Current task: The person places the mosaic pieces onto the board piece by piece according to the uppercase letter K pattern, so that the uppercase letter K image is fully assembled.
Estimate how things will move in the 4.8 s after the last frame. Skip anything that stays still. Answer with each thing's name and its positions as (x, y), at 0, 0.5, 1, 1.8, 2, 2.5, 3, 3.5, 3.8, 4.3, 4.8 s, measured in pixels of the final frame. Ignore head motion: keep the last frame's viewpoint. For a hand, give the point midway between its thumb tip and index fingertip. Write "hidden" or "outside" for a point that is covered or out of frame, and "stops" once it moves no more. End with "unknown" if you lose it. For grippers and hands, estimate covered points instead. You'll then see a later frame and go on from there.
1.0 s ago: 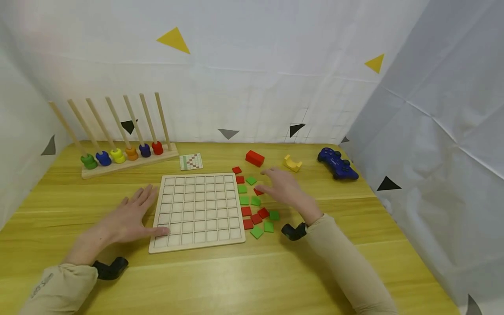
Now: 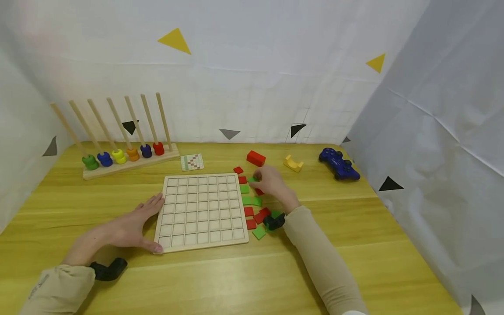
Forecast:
green square mosaic tile: (252, 180) (253, 181) (251, 178) (196, 178) (187, 180) (183, 182) stops
right hand: (256, 182) (260, 182) (257, 178) (204, 180) (194, 180) (190, 182) (189, 183) (189, 181) (188, 181) (205, 173) (240, 179)

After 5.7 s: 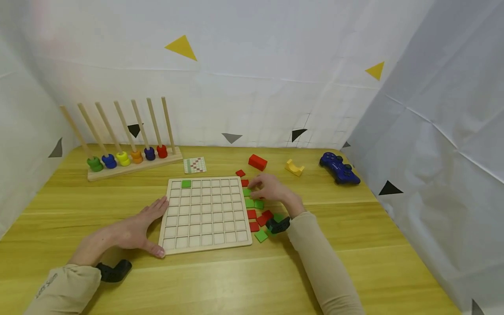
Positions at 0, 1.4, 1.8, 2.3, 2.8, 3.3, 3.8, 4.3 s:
green square mosaic tile: (247, 192) (247, 193) (247, 192) (234, 186) (215, 187) (201, 188) (188, 192) (185, 192)
right hand: (254, 193) (254, 194) (253, 192) (241, 187) (223, 189) (208, 190) (195, 192) (193, 194)

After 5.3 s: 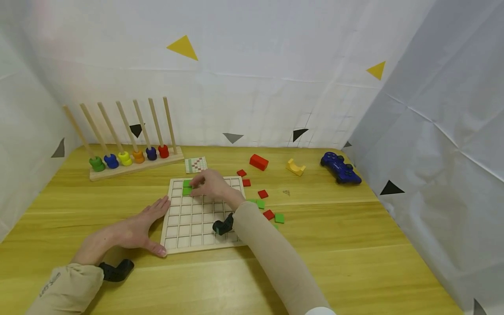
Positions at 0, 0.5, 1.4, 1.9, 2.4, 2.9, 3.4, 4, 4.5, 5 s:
green square mosaic tile: (261, 204) (261, 204) (261, 204) (261, 204) (261, 204) (262, 203) (261, 203) (260, 202) (249, 193) (210, 191)
right hand: (194, 191) (209, 188) (263, 195) (267, 205) (267, 205) (267, 205) (268, 205) (268, 204) (255, 196) (218, 193)

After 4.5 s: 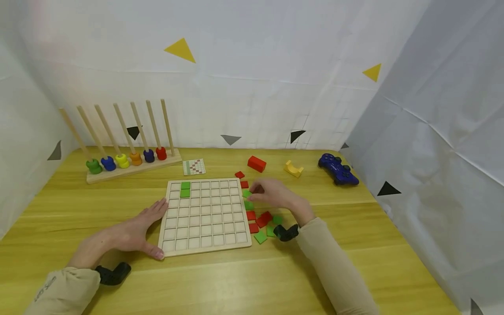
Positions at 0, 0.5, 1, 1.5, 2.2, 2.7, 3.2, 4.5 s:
green square mosaic tile: (247, 194) (208, 192) (186, 199) stops
right hand: (253, 197) (216, 195) (193, 200) (192, 204) (191, 205) (191, 204) (192, 203) (227, 194)

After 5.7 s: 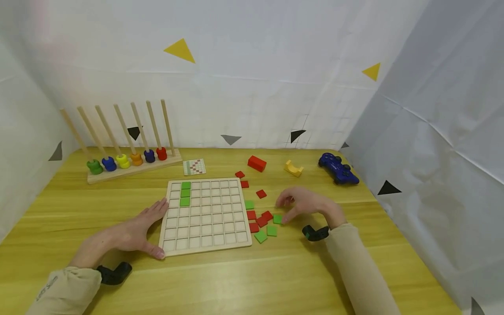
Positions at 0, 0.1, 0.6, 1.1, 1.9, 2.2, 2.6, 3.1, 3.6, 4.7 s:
green square mosaic tile: (277, 219) (277, 219) (278, 215) (277, 214) (277, 213) (277, 210) (278, 210) (272, 206) (229, 201) (183, 207)
right hand: (284, 214) (283, 216) (283, 216) (285, 214) (284, 214) (285, 212) (286, 212) (280, 208) (237, 204) (190, 209)

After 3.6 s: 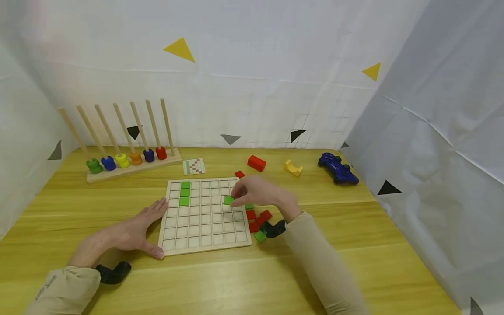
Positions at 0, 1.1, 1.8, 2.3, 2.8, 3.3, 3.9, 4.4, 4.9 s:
green square mosaic tile: (228, 200) (182, 207) stops
right hand: (237, 204) (190, 209) (190, 212) (191, 211) (191, 211) (191, 211) (211, 201) (245, 196) (259, 196)

